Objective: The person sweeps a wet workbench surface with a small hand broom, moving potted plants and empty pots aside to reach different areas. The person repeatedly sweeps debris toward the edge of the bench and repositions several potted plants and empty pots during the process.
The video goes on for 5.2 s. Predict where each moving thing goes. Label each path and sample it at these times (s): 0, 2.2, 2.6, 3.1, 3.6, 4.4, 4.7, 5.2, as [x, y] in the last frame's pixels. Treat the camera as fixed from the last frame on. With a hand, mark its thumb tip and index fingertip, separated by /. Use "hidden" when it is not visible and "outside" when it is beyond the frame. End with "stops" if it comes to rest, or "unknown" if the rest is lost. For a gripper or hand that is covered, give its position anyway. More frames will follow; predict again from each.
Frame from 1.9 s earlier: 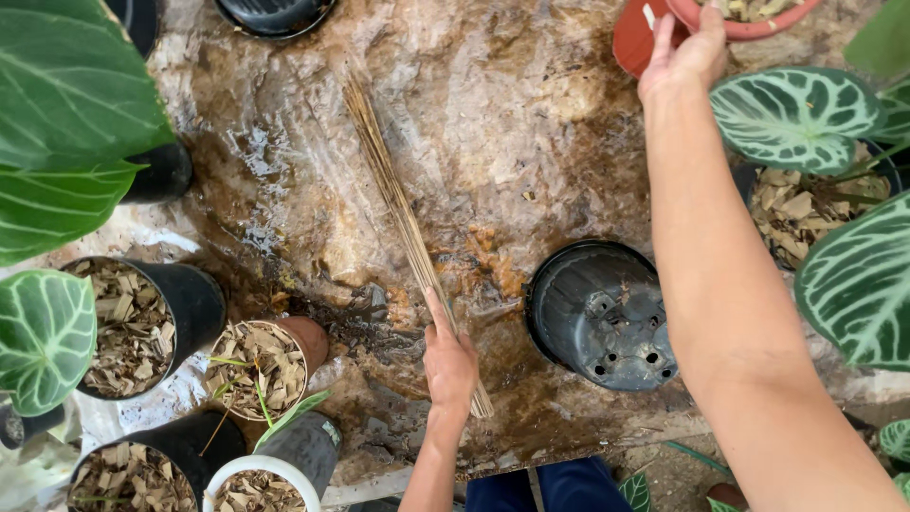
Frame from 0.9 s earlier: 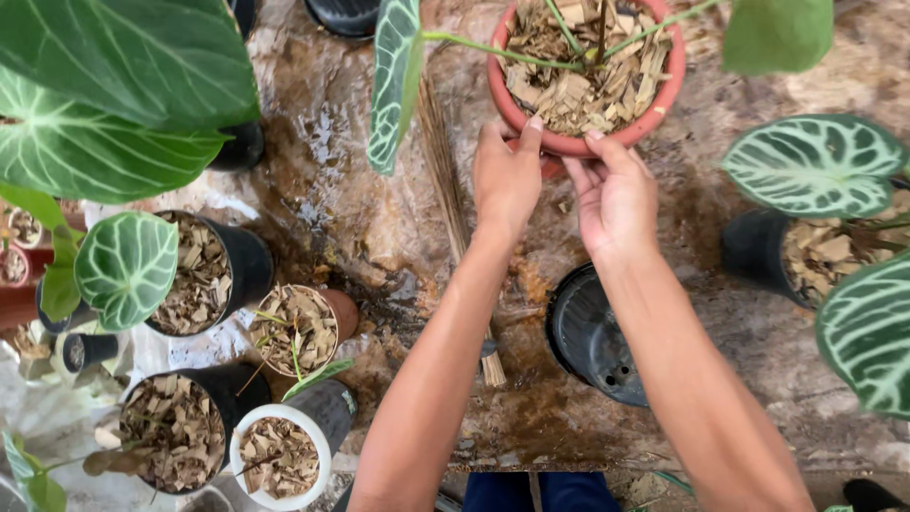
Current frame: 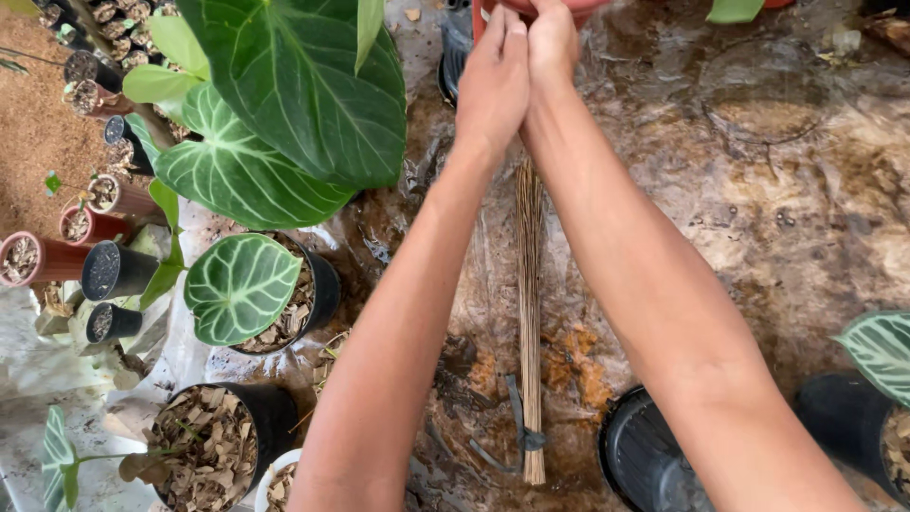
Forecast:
large red pot with plant: [547, 7] hidden outside stops
left hand: [516, 27]/outside [466, 26]/[469, 29] [538, 156]/[527, 116] outside/[549, 426] outside outside outside outside
right hand: outside [539, 17]/[531, 7] [548, 199]/[535, 167] [572, 500]/[570, 439] outside outside outside outside

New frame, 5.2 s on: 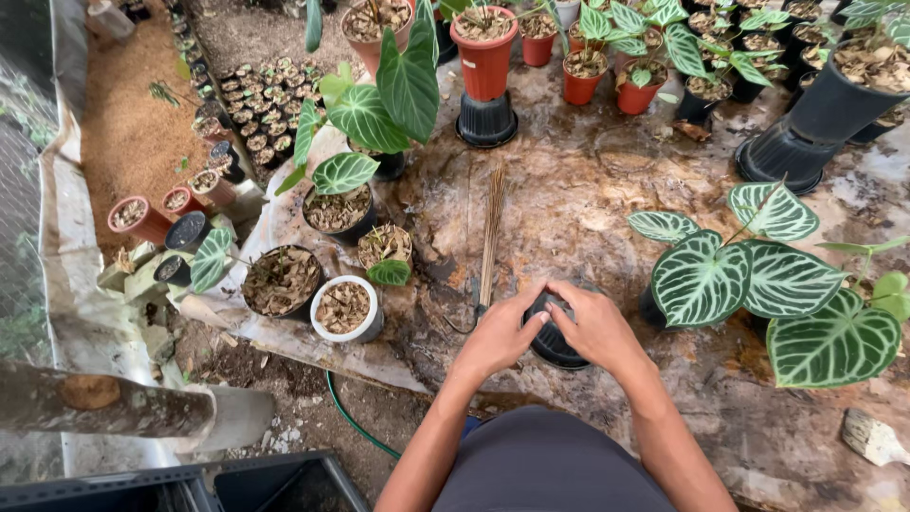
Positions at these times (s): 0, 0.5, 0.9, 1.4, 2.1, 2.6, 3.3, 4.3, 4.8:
empty black plastic pot with drain holes: [560, 330] [560, 330] [560, 330] [560, 330] [560, 330] [592, 313] [600, 233] hidden hidden
left hand: [545, 317]/[540, 281] [544, 322]/[540, 282] [546, 340]/[542, 303] [564, 343]/[561, 304] [590, 313]/[586, 294] [587, 315]/[566, 289] [592, 233]/[573, 213] [621, 196]/[617, 173] [603, 206]/[596, 186]
right hand: [551, 308]/[548, 284] [547, 308]/[548, 287] [552, 320]/[552, 303] [570, 323]/[569, 302] [630, 327]/[637, 319] [611, 328]/[631, 327] [617, 244]/[632, 238] unknown

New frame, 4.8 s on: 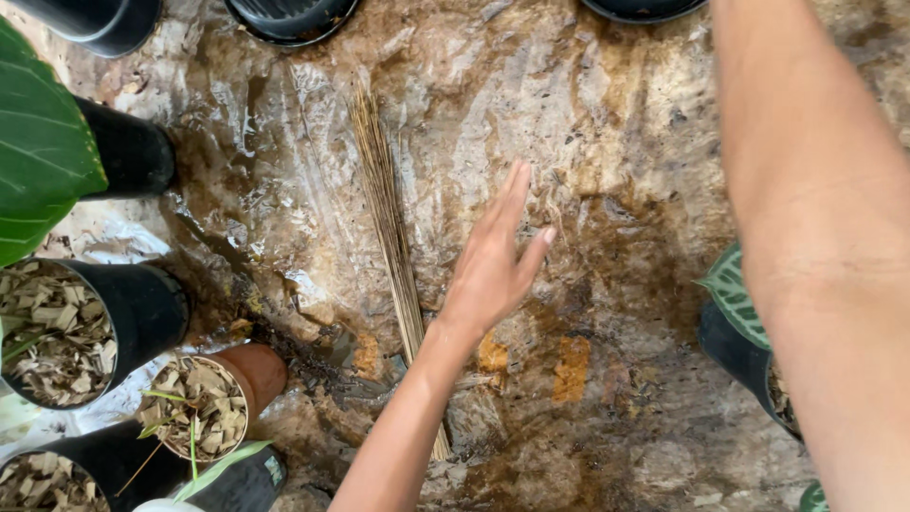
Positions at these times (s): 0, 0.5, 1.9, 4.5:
left hand: [554, 227]/[525, 158] [528, 217]/[500, 164] [591, 479]/[601, 449] outside/[683, 25]

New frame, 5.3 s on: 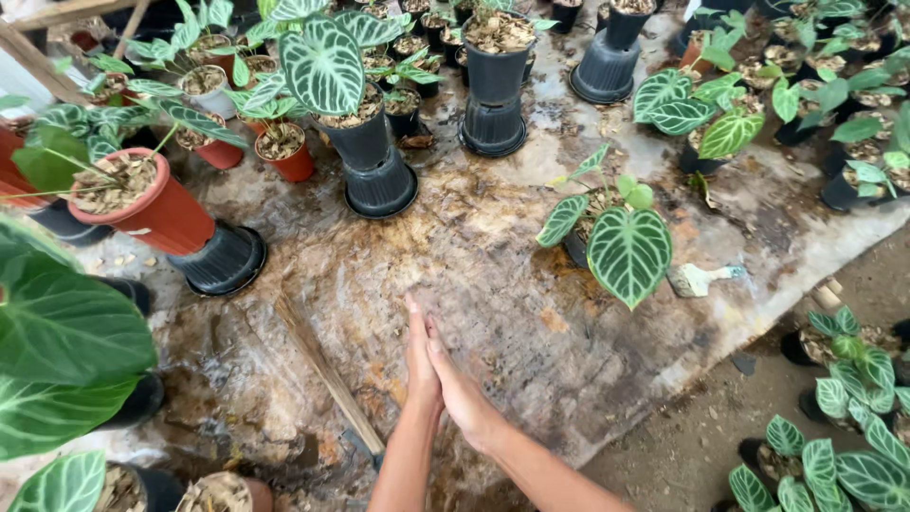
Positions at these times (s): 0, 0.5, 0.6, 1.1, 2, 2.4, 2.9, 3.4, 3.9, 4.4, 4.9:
stick hand broom: [334, 384] [334, 384] [334, 384] [334, 384] [334, 384] [334, 384] [334, 384] [376, 347] [396, 341] [431, 347] [514, 292]
small terracotta-colored pot with seedling: [225, 496] [225, 496] [225, 496] [225, 496] [225, 496] [225, 496] [225, 496] [225, 496] [227, 479] [224, 452] [335, 353]
left hand: [415, 309]/[420, 306] [425, 388]/[422, 363] [446, 407]/[439, 375] [570, 374]/[572, 354] [581, 342]/[572, 325] [528, 371]/[527, 355] [392, 471]/[388, 453] outside outside [222, 500]/[228, 492] [325, 383]/[330, 379]
right hand: [437, 332]/[432, 319] [442, 396]/[428, 375] [456, 395]/[439, 375] [609, 375]/[571, 328] [606, 362]/[562, 348] [560, 399]/[525, 385] [444, 432]/[438, 426] [385, 418]/[394, 403] [392, 405]/[399, 383] [448, 432]/[441, 409] [508, 350]/[506, 325]

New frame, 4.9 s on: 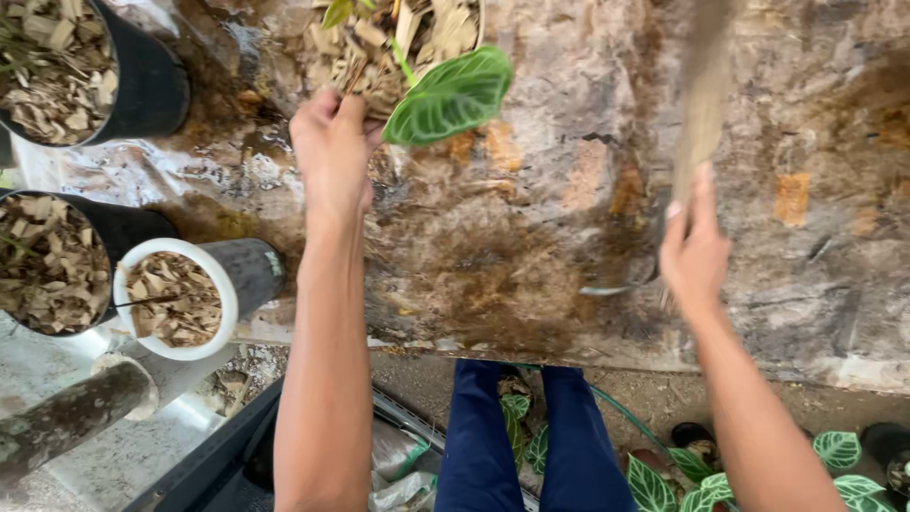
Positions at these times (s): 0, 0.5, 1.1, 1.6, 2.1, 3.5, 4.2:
stick hand broom: [702, 107] [505, 219] [656, 214] [803, 170] [465, 221] [619, 110] outside
small terracotta-colored pot with seedling: [395, 46] [586, 23] [661, 51] [547, 75] [578, 89] [766, 103] [766, 103]
left hand: [359, 97]/[369, 95] [518, 76]/[534, 72] [634, 61]/[644, 46] [527, 98]/[545, 95] [560, 122]/[541, 105] [501, 159]/[501, 157] [291, 300]/[288, 289]
right hand: [671, 210]/[702, 169] [532, 287]/[515, 246] [623, 335]/[624, 316] [719, 263]/[737, 229] [514, 339]/[506, 304] [594, 185]/[622, 144] [479, 78]/[494, 25]

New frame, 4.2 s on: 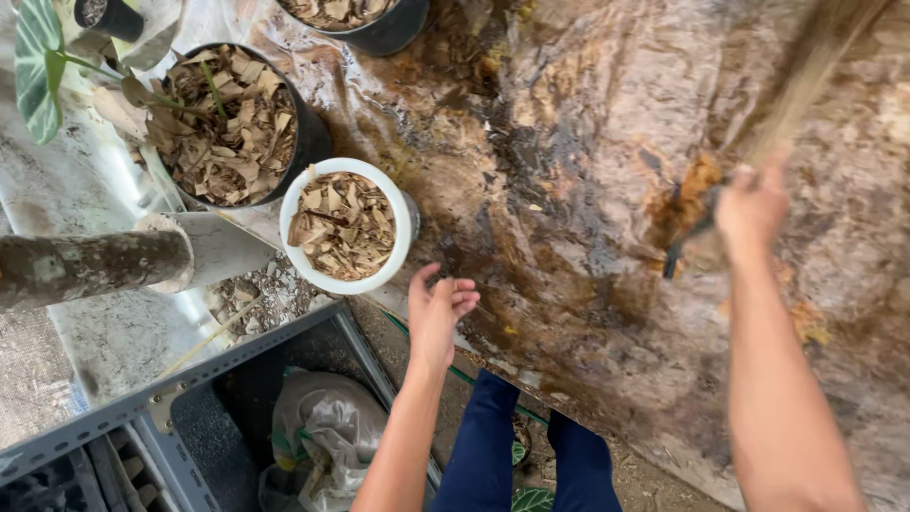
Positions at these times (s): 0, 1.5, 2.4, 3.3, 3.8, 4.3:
stick hand broom: [801, 85] [703, 161] [632, 166] [636, 185] [449, 283] [663, 226]
white-rimmed gray pot with wood chips: [348, 225] [323, 206] [331, 266] [346, 285] [341, 320] [300, 350]
left hand: [449, 276]/[437, 262] [330, 244]/[328, 233] [341, 316]/[338, 302] [358, 341]/[354, 321] [353, 372]/[348, 351] [328, 409]/[317, 381]
right hand: [738, 171]/[785, 134] [692, 222]/[717, 176] [634, 231]/[640, 188] [637, 263]/[645, 225] [520, 379]/[515, 337] [658, 299]/[672, 278]

